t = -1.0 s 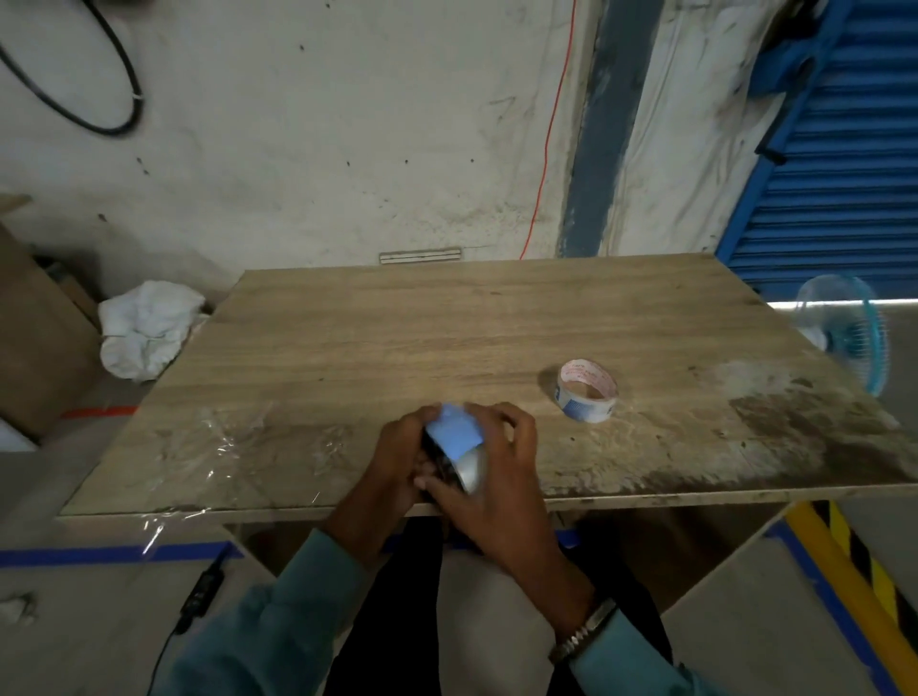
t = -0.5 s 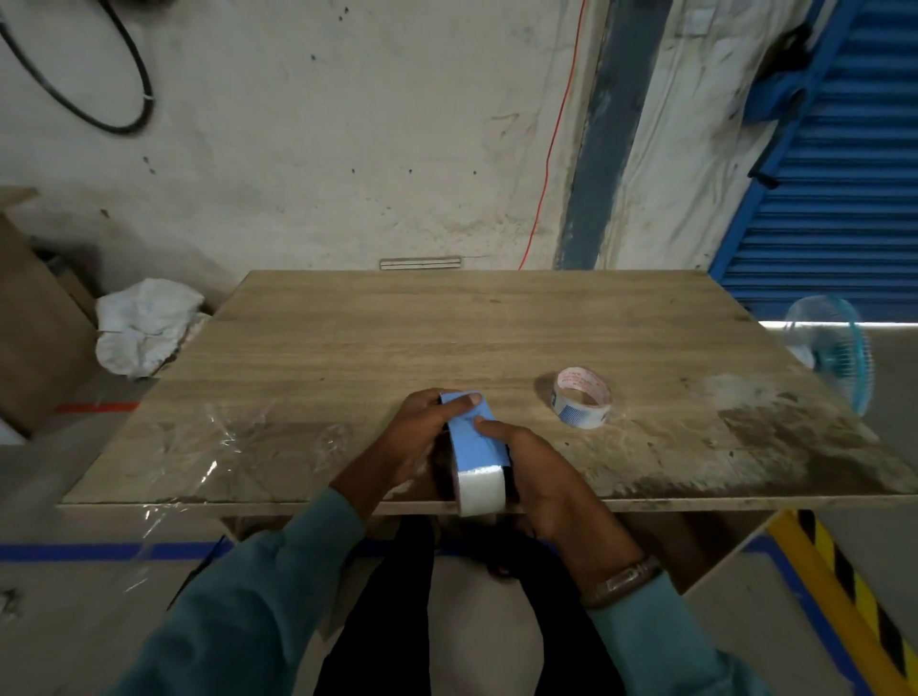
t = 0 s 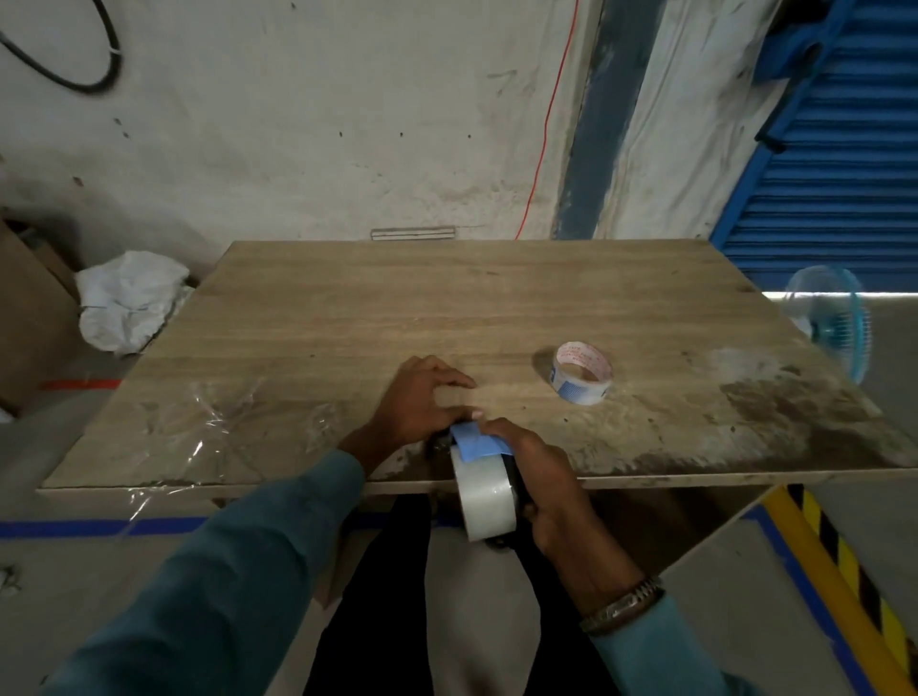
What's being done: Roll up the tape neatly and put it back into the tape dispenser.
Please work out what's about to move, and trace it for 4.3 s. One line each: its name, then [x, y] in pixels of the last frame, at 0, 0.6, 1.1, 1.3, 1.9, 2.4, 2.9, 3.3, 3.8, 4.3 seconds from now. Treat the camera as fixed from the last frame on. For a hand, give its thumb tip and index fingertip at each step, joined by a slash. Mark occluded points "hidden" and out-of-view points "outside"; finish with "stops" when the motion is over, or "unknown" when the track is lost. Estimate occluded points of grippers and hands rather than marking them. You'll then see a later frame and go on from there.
blue tape dispenser with clear tape roll: [485, 481] [475, 443] [487, 534] [479, 539] [480, 570] [474, 587] [473, 481] [459, 386] [469, 298] [477, 222]
left hand: [482, 413]/[472, 390] [470, 385]/[459, 342] [471, 387]/[459, 359] [472, 386]/[460, 357] [472, 387]/[459, 358] [467, 388]/[456, 374] [457, 451]/[498, 478] [463, 360]/[466, 386] [444, 304]/[452, 316] [458, 168]/[441, 161]
right hand: [479, 425]/[483, 447] [467, 389]/[470, 415] [485, 480]/[487, 495] [477, 490]/[478, 507] [479, 533]/[472, 566] [478, 534]/[472, 559] [476, 453]/[473, 477] [443, 426]/[455, 394] [464, 353]/[473, 309] [489, 182]/[487, 162]

